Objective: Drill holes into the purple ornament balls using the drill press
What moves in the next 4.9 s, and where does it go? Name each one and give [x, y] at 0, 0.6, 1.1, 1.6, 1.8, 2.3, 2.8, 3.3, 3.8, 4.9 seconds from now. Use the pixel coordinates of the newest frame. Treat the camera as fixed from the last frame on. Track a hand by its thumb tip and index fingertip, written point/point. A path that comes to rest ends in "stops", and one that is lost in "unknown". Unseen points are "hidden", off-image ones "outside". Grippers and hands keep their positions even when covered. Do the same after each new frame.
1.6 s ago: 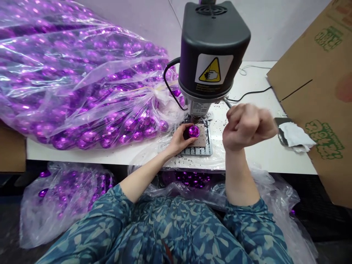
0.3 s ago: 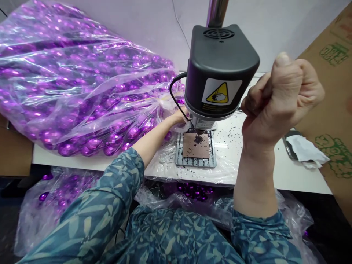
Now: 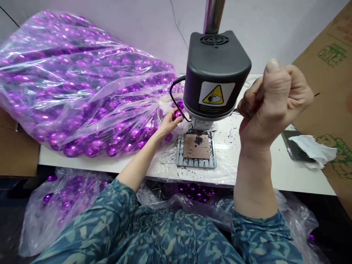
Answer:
drill press feed lever: [236, 110] [234, 112] [235, 115] [235, 115] [235, 115] [235, 116] [233, 119] [231, 121] [233, 118] [235, 109]
purple ornament ball: [178, 113] [181, 141] [185, 143] [189, 140] [191, 141] [197, 144] [197, 143] [197, 143] [197, 143] hidden
left hand: [182, 117]/[182, 111] [176, 132]/[186, 135] [183, 136]/[186, 133] [190, 141]/[188, 133] [195, 146]/[192, 133] [200, 151]/[197, 137] [200, 151]/[196, 137] [200, 151]/[196, 137] [200, 150]/[196, 137] [184, 107]/[184, 105]
right hand: [272, 62]/[265, 100] [289, 56]/[263, 99] [299, 71]/[264, 102] [303, 76]/[266, 103] [306, 76]/[265, 104] [300, 70]/[262, 106] [265, 115]/[252, 140] [245, 134]/[240, 148] [259, 116]/[252, 139] [276, 66]/[263, 107]

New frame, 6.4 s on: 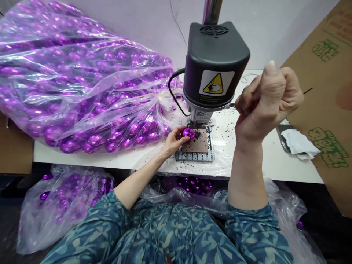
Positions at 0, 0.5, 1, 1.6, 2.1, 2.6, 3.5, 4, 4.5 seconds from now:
drill press feed lever: [233, 105] [232, 105] [231, 107] [229, 113] [230, 110] [237, 94] [241, 91] stops
purple ornament ball: [189, 134] [195, 136] [196, 138] [197, 138] [196, 138] [197, 157] hidden hidden hidden
left hand: [190, 137]/[186, 128] [197, 143]/[193, 131] [196, 145]/[194, 132] [197, 145]/[194, 132] [197, 145]/[194, 131] [201, 167]/[201, 155] unknown
right hand: [275, 63]/[260, 101] [275, 63]/[260, 102] [270, 87]/[254, 118] [244, 125]/[241, 140] [254, 105]/[248, 130] [261, 35]/[262, 69] [265, 35]/[263, 73] [266, 31]/[263, 72] [267, 34]/[262, 72]

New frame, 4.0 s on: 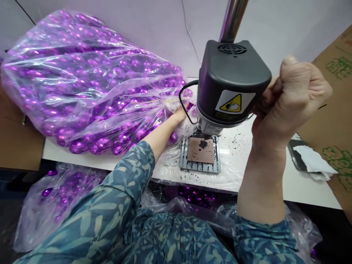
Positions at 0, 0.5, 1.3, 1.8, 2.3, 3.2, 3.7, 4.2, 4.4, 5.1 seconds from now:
drill press feed lever: [255, 109] [254, 110] [252, 110] [250, 113] [248, 115] [242, 128] [240, 129] [247, 119] stops
purple ornament ball: hidden hidden [191, 141] [196, 145] [201, 147] [201, 147] [201, 147] [202, 175] [199, 198] hidden
right hand: [286, 55]/[280, 93] [285, 58]/[279, 93] [285, 56]/[282, 91] [285, 53]/[282, 91] [288, 53]/[283, 90] [270, 133]/[263, 149] [251, 148]/[249, 157] [288, 65]/[285, 103] [286, 71]/[282, 103] [299, 76]/[274, 109]

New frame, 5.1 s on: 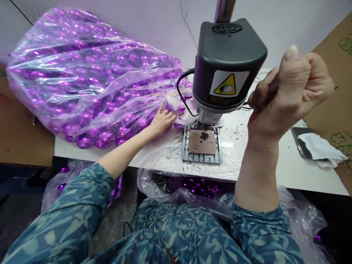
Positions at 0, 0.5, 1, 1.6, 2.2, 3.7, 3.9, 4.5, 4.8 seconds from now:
drill press feed lever: [246, 103] [245, 103] [246, 104] [245, 107] [245, 108] [240, 116] [239, 116] [244, 106] [244, 106]
purple ornament ball: hidden [181, 120] [180, 114] [194, 137] [198, 138] [203, 140] [203, 139] hidden hidden
left hand: [169, 122]/[175, 121] [176, 124]/[174, 128] [182, 121]/[180, 110] [196, 142]/[191, 130] [201, 144]/[198, 132] [205, 147]/[201, 134] [206, 147]/[201, 134] [196, 166]/[198, 157] [177, 122]/[180, 117]
right hand: [296, 49]/[273, 91] [294, 46]/[275, 92] [294, 52]/[272, 98] [309, 53]/[274, 97] [308, 53]/[271, 98] [254, 131]/[254, 144] [259, 127]/[256, 143] [292, 58]/[274, 94] [292, 60]/[273, 94]

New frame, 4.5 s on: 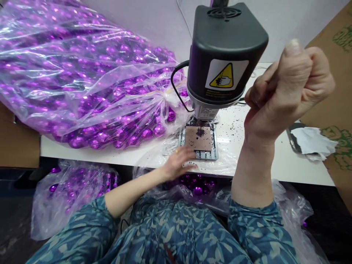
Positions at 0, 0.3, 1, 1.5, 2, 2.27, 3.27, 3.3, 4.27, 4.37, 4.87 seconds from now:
drill press feed lever: [243, 99] [243, 99] [245, 102] [244, 102] [241, 105] [239, 108] [246, 94] [246, 94] [247, 95] stops
purple ornament ball: [171, 116] [169, 111] [192, 132] [197, 135] [199, 135] [200, 136] [204, 185] [204, 188] hidden hidden hidden
left hand: [193, 162]/[195, 153] [173, 118]/[176, 112] [193, 133]/[185, 128] [199, 140]/[193, 130] [203, 142]/[197, 130] [203, 142]/[197, 130] [206, 192]/[209, 180] [204, 188]/[207, 176] unknown
right hand: [300, 41]/[275, 86] [300, 44]/[274, 86] [330, 57]/[272, 94] [305, 57]/[265, 94] [291, 93]/[269, 125] [267, 111]/[258, 131] [293, 9]/[287, 70] [294, 4]/[287, 70] [319, 10]/[283, 72] [310, 16]/[284, 72] unknown

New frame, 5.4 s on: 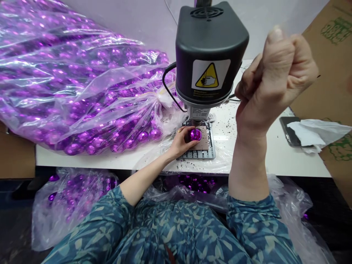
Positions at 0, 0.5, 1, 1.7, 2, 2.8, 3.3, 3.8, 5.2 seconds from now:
drill press feed lever: [233, 96] [229, 104] [229, 107] [231, 100] [231, 98] [231, 97] [231, 99] stops
purple ornament ball: [195, 135] [196, 135] [195, 135] [192, 145] [201, 184] hidden hidden hidden hidden
purple ornament ball: hidden hidden hidden hidden hidden [159, 108] [161, 114] [180, 128] [195, 135]
left hand: [198, 141]/[195, 129] [199, 142]/[195, 129] [199, 142]/[195, 129] [201, 152]/[192, 139] [205, 201]/[206, 182] [154, 120]/[158, 123] [160, 121]/[166, 115] [180, 121]/[178, 122] [199, 142]/[193, 129]

